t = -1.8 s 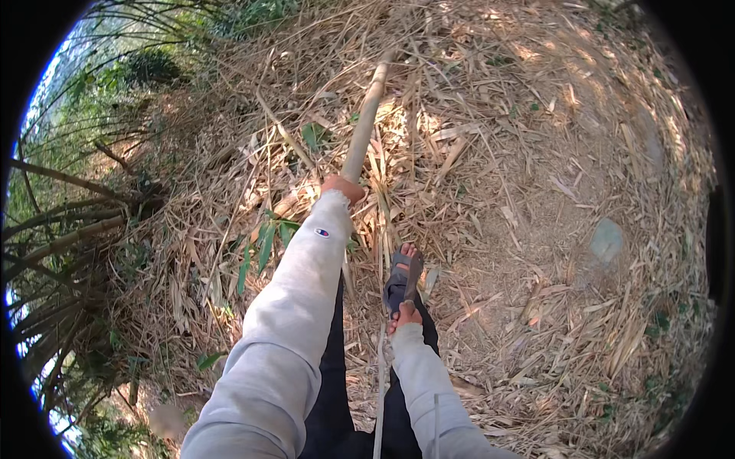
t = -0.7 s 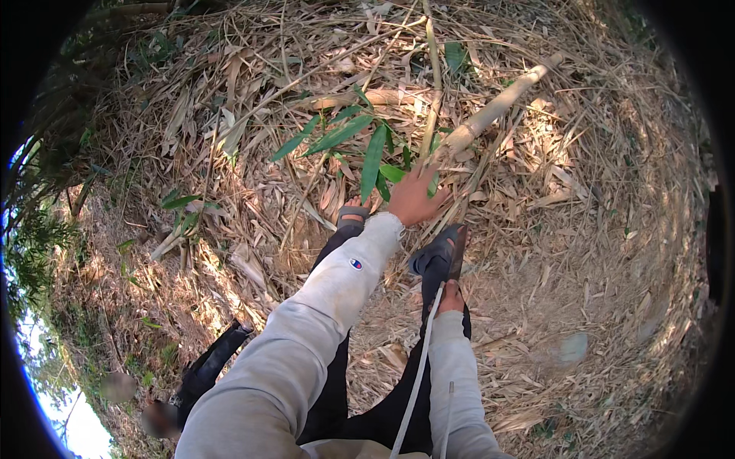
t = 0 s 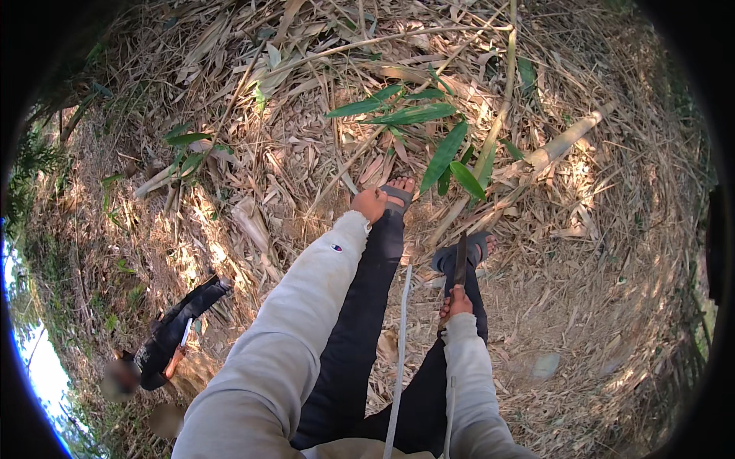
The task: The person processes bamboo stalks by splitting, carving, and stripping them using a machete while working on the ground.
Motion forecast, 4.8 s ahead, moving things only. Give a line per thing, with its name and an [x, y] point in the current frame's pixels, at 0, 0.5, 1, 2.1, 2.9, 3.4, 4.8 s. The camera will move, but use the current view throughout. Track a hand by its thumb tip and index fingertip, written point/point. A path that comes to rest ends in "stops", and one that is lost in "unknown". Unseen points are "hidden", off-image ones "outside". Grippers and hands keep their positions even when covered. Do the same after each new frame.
machete with wooden handle: [461, 266] [461, 274] [460, 292] [456, 386] hidden hidden hidden
left hand: [384, 193]/[378, 195] [424, 234]/[422, 234] [445, 256]/[435, 242] [412, 362]/[394, 323] outside outside outside
right hand: [458, 282]/[451, 291] [459, 290]/[453, 295] [459, 305]/[453, 309] [450, 399]/[444, 404] outside outside outside

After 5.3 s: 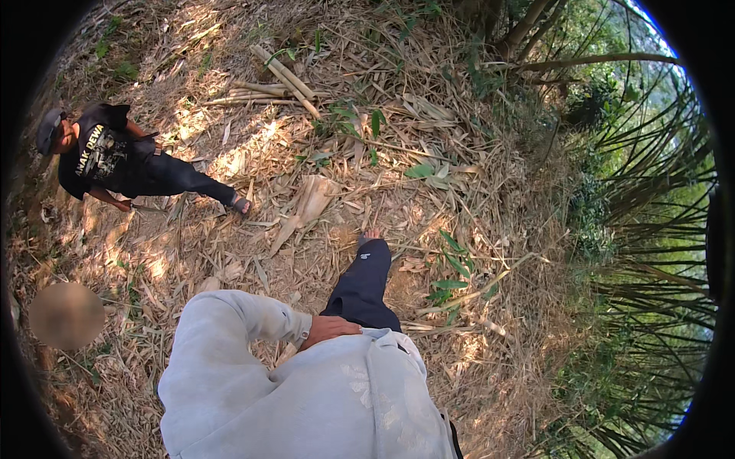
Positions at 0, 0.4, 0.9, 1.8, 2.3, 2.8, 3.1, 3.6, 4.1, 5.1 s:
machete with wooden handle: hidden [429, 263] [374, 112] [319, 1] [289, 23] [265, 44] [252, 60] hidden hidden hidden
straight brownish hollow bamboo section: hidden hidden [257, 83] [257, 83] [257, 83] [257, 83] [257, 83] [257, 83] [257, 83] [231, 63]
left hand: [337, 346]/[359, 335] [287, 193]/[312, 175] [254, 104]/[268, 92] [228, 89]/[227, 96] [208, 43]/[209, 46] [222, 56]/[222, 60] [218, 54]/[220, 56] [239, 62]/[242, 60] [272, 89]/[277, 88] [221, 48]/[223, 47]
right hand: [430, 372]/[420, 379] [434, 267]/[425, 279] [415, 167]/[409, 178] [320, 7]/[324, 9] [276, 52]/[277, 55] [259, 46]/[259, 50] [238, 67]/[239, 69] [208, 103]/[207, 107] [229, 103]/[230, 107] [207, 95]/[204, 102]

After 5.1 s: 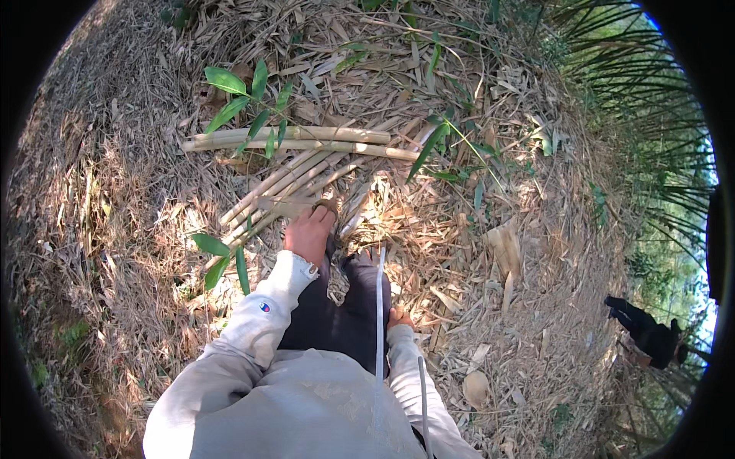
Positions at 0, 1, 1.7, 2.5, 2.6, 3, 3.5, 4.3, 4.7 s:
machete with wooden handle: hidden [480, 341] [551, 320] [543, 327] [542, 332] [481, 354] [367, 366] [287, 380] [303, 360]
straight brownish hollow bamboo section: [296, 208] [462, 220] [470, 216] [469, 212] [464, 213] [409, 222] [350, 238] [329, 262] [329, 268]
left hand: [324, 225]/[327, 218] [503, 319]/[514, 321] [520, 309]/[534, 313] [520, 313]/[535, 317] [519, 320]/[533, 323] [462, 377]/[487, 375] [342, 362]/[355, 361] [282, 370]/[289, 369] [276, 403]/[275, 407]
right hand: [390, 305]/[399, 314] [464, 355]/[460, 355] [522, 374]/[517, 363] [519, 375]/[516, 366] [517, 378]/[516, 367] [473, 412]/[491, 388] [393, 404]/[405, 388] [309, 416]/[324, 402] [317, 396]/[330, 385]

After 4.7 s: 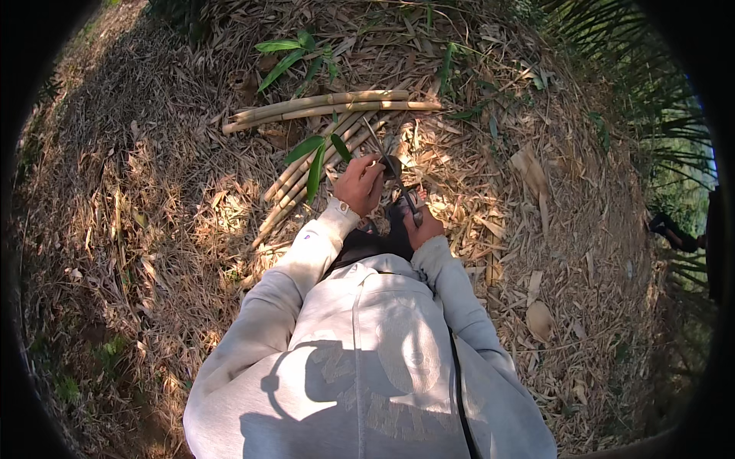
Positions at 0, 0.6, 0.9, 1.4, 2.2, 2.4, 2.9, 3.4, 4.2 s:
machete with wooden handle: [393, 172] [391, 201] [395, 194] [402, 170] [406, 160] [400, 154] [398, 158] [405, 147] [420, 145]
straight brownish hollow bamboo section: [389, 168] [381, 182] [384, 176] [394, 157] [398, 145] [393, 140] [395, 146] [403, 135] [420, 128]
left hand: [380, 175]/[383, 164] [399, 158]/[399, 138] [417, 135]/[418, 110] [430, 121]/[433, 93] [436, 107]/[440, 83] [414, 112]/[416, 92] [411, 110]/[413, 97] [415, 109]/[413, 100] [424, 105]/[425, 98]
right hand: [405, 214]/[414, 212] [393, 221]/[402, 219] [396, 215]/[406, 215] [407, 193]/[414, 193] [409, 177]/[415, 175] [401, 177]/[408, 176] [406, 177]/[412, 178] [410, 176]/[414, 178] [420, 173]/[425, 179]

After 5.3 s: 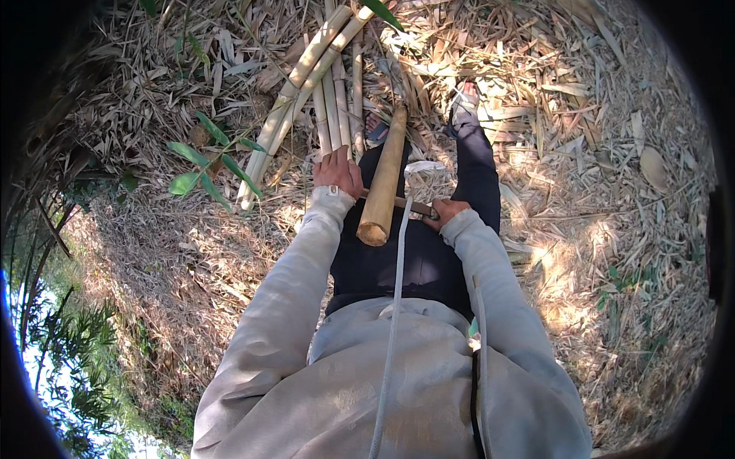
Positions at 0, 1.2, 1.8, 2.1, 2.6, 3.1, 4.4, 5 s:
machete with wooden handle: [393, 201] [407, 133] [410, 129] [407, 124] [410, 122] [410, 114] hidden [451, 92]
straight brownish hollow bamboo section: [385, 178] [394, 145] [397, 139] [396, 137] [398, 141] [396, 93] [440, 171] [495, 92]
left hand: [350, 157]/[345, 139] [374, 103]/[372, 91] [378, 102]/[375, 91] [379, 98]/[377, 89] [376, 87]/[372, 81] [359, 118]/[354, 114] [485, 223]/[455, 173] [481, 169]/[451, 138]
right hand: [425, 211]/[436, 200] [425, 154]/[436, 148] [426, 147]/[435, 139] [426, 145]/[435, 137] [428, 141]/[436, 137] [420, 127]/[428, 127] [473, 178]/[478, 182] [489, 146]/[489, 153]

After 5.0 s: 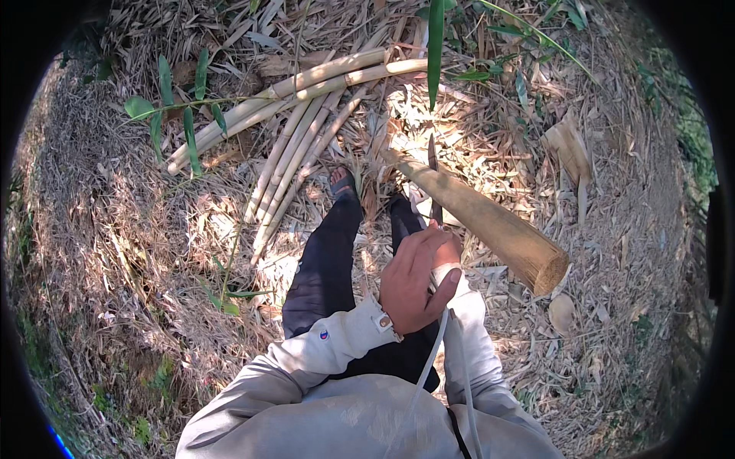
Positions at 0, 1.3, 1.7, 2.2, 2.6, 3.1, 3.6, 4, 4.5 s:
machete with wooden handle: [434, 189] [266, 230] [292, 229] [295, 245] [316, 263] [351, 270] [366, 291] [352, 324] [349, 322]
straight brownish hollow bamboo section: [473, 210] [258, 176] [254, 232] [263, 247] [298, 258] [330, 279] [334, 299] [329, 335] [345, 319]
thick curved pale bamboo pole: [276, 93] [276, 93] [276, 93] [276, 93] [274, 148] [291, 143] [343, 179] [384, 219] [410, 348]
left hand: [458, 278]/[450, 236] [265, 253]/[263, 246] [308, 259]/[304, 267] [317, 268]/[318, 276] [333, 276]/[329, 283] [376, 288]/[370, 292] [385, 301]/[376, 303] [372, 332]/[363, 334] [355, 326]/[348, 328]
right hand: [441, 253]/[435, 259] [275, 229]/[283, 244] [412, 237]/[417, 236] [395, 186]/[400, 181] [336, 121]/[334, 104] [357, 128]/[353, 104] [396, 183]/[386, 165] [448, 230]/[440, 210] [451, 317]/[438, 309]

